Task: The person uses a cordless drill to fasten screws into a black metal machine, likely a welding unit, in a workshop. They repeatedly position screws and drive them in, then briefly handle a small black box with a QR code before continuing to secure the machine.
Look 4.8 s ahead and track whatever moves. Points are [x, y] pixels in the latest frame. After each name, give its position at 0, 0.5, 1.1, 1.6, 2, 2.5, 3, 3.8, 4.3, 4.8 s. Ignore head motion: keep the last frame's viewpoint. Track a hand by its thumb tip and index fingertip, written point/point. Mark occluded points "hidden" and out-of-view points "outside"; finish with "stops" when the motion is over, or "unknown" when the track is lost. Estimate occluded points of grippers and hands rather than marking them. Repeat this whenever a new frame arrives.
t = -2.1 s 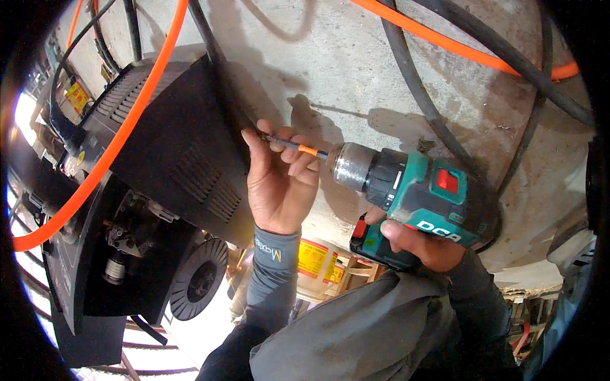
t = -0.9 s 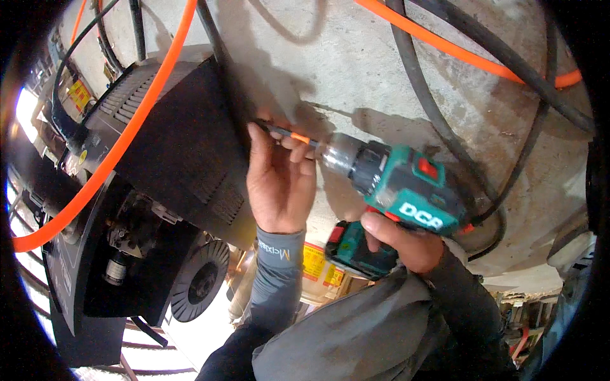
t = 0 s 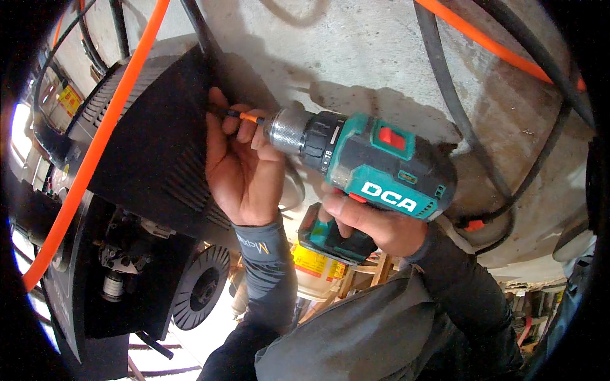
teal cordless drill: [381, 167] [383, 168] [388, 160] [388, 153] [400, 173] [379, 203] [380, 201] [351, 210] stops
left hand: [202, 122]/[211, 90] [205, 122]/[215, 90] [209, 130]/[217, 104] [219, 140]/[225, 112] [255, 191]/[263, 182] [255, 189]/[267, 178] [263, 184]/[270, 173] [249, 178]/[255, 164] [254, 181]/[261, 167] [257, 181]/[265, 164]
right hand: [331, 203]/[323, 199] [329, 205]/[330, 205] [339, 198]/[338, 189] [345, 183]/[331, 164] [365, 205]/[353, 187] [356, 234]/[346, 221] [356, 233]/[348, 220] [322, 234]/[317, 221] [320, 240]/[317, 230] [319, 233]/[321, 233]

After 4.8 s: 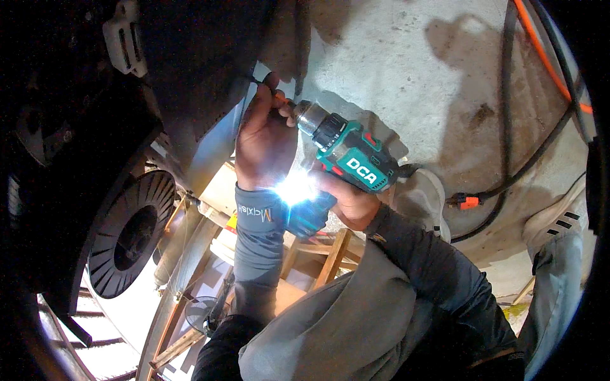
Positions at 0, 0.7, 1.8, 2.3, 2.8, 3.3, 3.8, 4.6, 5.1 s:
teal cordless drill: [356, 162] [362, 149] [394, 150] [354, 225] [360, 241] [355, 235] [328, 174] [325, 172] [319, 174]
small metal screw: hidden hidden hidden [261, 169] [264, 184] [270, 175] hidden hidden hidden
left hand: [258, 92]/[274, 77] [260, 106]/[264, 90] [252, 189]/[256, 181] [254, 174]/[266, 172] [258, 184]/[269, 187] [262, 178]/[278, 178] [254, 136]/[254, 128] [246, 128]/[253, 119] [301, 179]/[318, 172]
right hand: [314, 177]/[314, 180] [325, 169]/[321, 165] [358, 175]/[342, 141] [369, 214]/[319, 199] [364, 219]/[318, 211] [360, 216]/[312, 209] [357, 165]/[308, 152] [347, 165]/[312, 153] [345, 164]/[322, 156]

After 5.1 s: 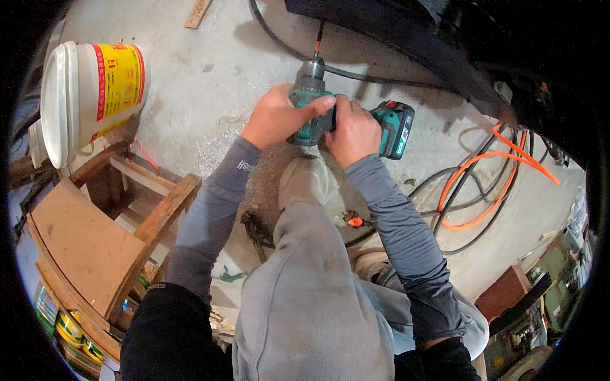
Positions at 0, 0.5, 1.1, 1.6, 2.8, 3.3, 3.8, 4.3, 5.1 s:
teal cordless drill: [313, 111] [306, 110] [304, 108] [304, 106] [453, 204] [474, 205] [474, 214] [545, 157] [559, 131]
left hand: [329, 102]/[306, 108] [320, 106]/[298, 95] [318, 107]/[297, 94] [317, 104]/[298, 95] [353, 99]/[364, 115] [375, 100]/[388, 109] [402, 96]/[411, 108] [452, 53]/[462, 60] [452, 65]/[459, 64]
right hand: [332, 126]/[337, 107] [325, 129]/[332, 98] [323, 124]/[329, 110] [322, 128]/[330, 108] [435, 231]/[444, 203] [446, 231]/[453, 204] [449, 232]/[459, 205] [516, 190]/[520, 179] [532, 173]/[531, 166]

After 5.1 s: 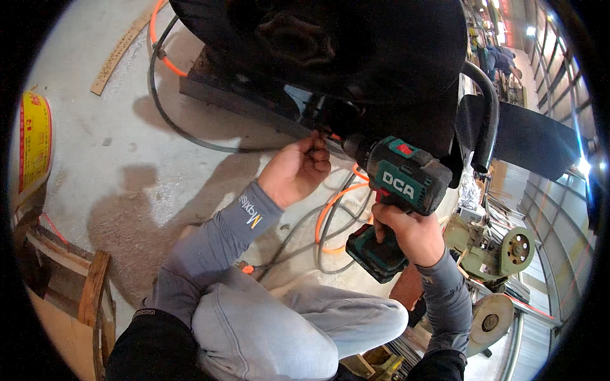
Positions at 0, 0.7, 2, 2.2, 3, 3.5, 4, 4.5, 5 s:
teal cordless drill: [402, 176] [406, 168] [397, 258] [394, 258] [406, 254] [417, 207] [421, 198] [420, 204] [418, 203]
left hand: [313, 136]/[319, 134] [306, 167]/[313, 162] [343, 195]/[344, 201] [348, 196]/[348, 204] [352, 185]/[355, 192] [360, 160]/[366, 165] [361, 164]/[367, 165] [362, 165]/[365, 169] [356, 160]/[360, 164]
right hand: [379, 210]/[378, 206] [381, 196]/[378, 188] [375, 275]/[374, 261] [373, 276]/[372, 262] [384, 265]/[381, 255] [399, 220]/[400, 219] [403, 214]/[404, 213] stops

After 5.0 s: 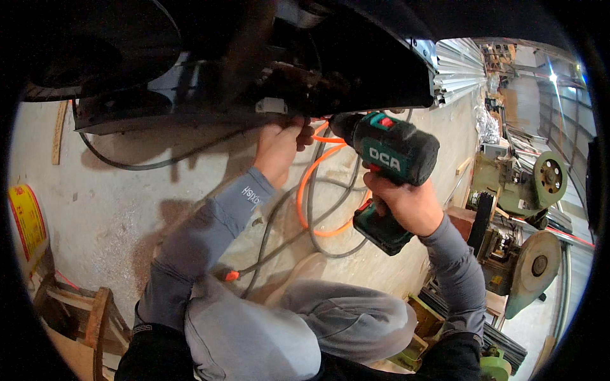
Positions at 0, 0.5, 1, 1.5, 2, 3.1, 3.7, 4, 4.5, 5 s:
teal cordless drill: [391, 150] [385, 140] [394, 112] [397, 105] [399, 108] [274, 206] [261, 195] stops
left hand: [299, 122]/[308, 125] [299, 122]/[306, 127] [308, 122]/[313, 129] [307, 124]/[314, 130] [308, 125]/[315, 130] [262, 139]/[272, 146] [263, 132]/[268, 131] [260, 132]/[264, 132] stops
right hand: [370, 178]/[370, 169] [369, 171]/[371, 166] [374, 150]/[375, 152] [379, 146]/[382, 156] [379, 149]/[383, 158] [294, 212]/[290, 185] [281, 199]/[283, 186] stops

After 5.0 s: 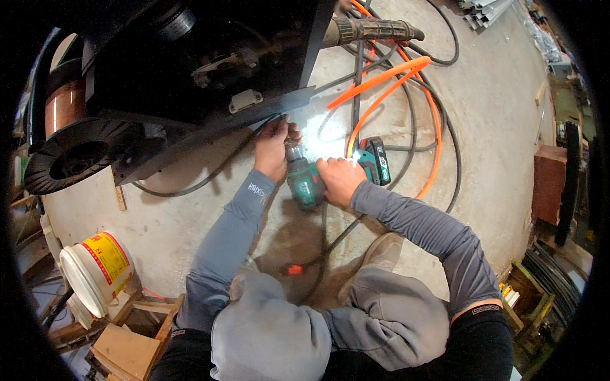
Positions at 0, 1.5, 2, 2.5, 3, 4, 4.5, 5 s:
teal cordless drill: [307, 183] [251, 203] [253, 203] [253, 203] [253, 202] [265, 192] [262, 200] [237, 198]
left hand: [284, 122]/[289, 119] [223, 146]/[230, 145] [224, 148]/[228, 145] [224, 144]/[228, 142] [228, 148]/[232, 147] [238, 137]/[241, 131] [252, 160]/[239, 152] [537, 25]/outside
right hand: [327, 183]/[327, 171] [268, 199]/[263, 180] [274, 205]/[264, 182] [275, 204]/[270, 190] [272, 199]/[270, 187] [283, 198]/[276, 176] [268, 195]/[268, 187] [244, 194]/[247, 184]

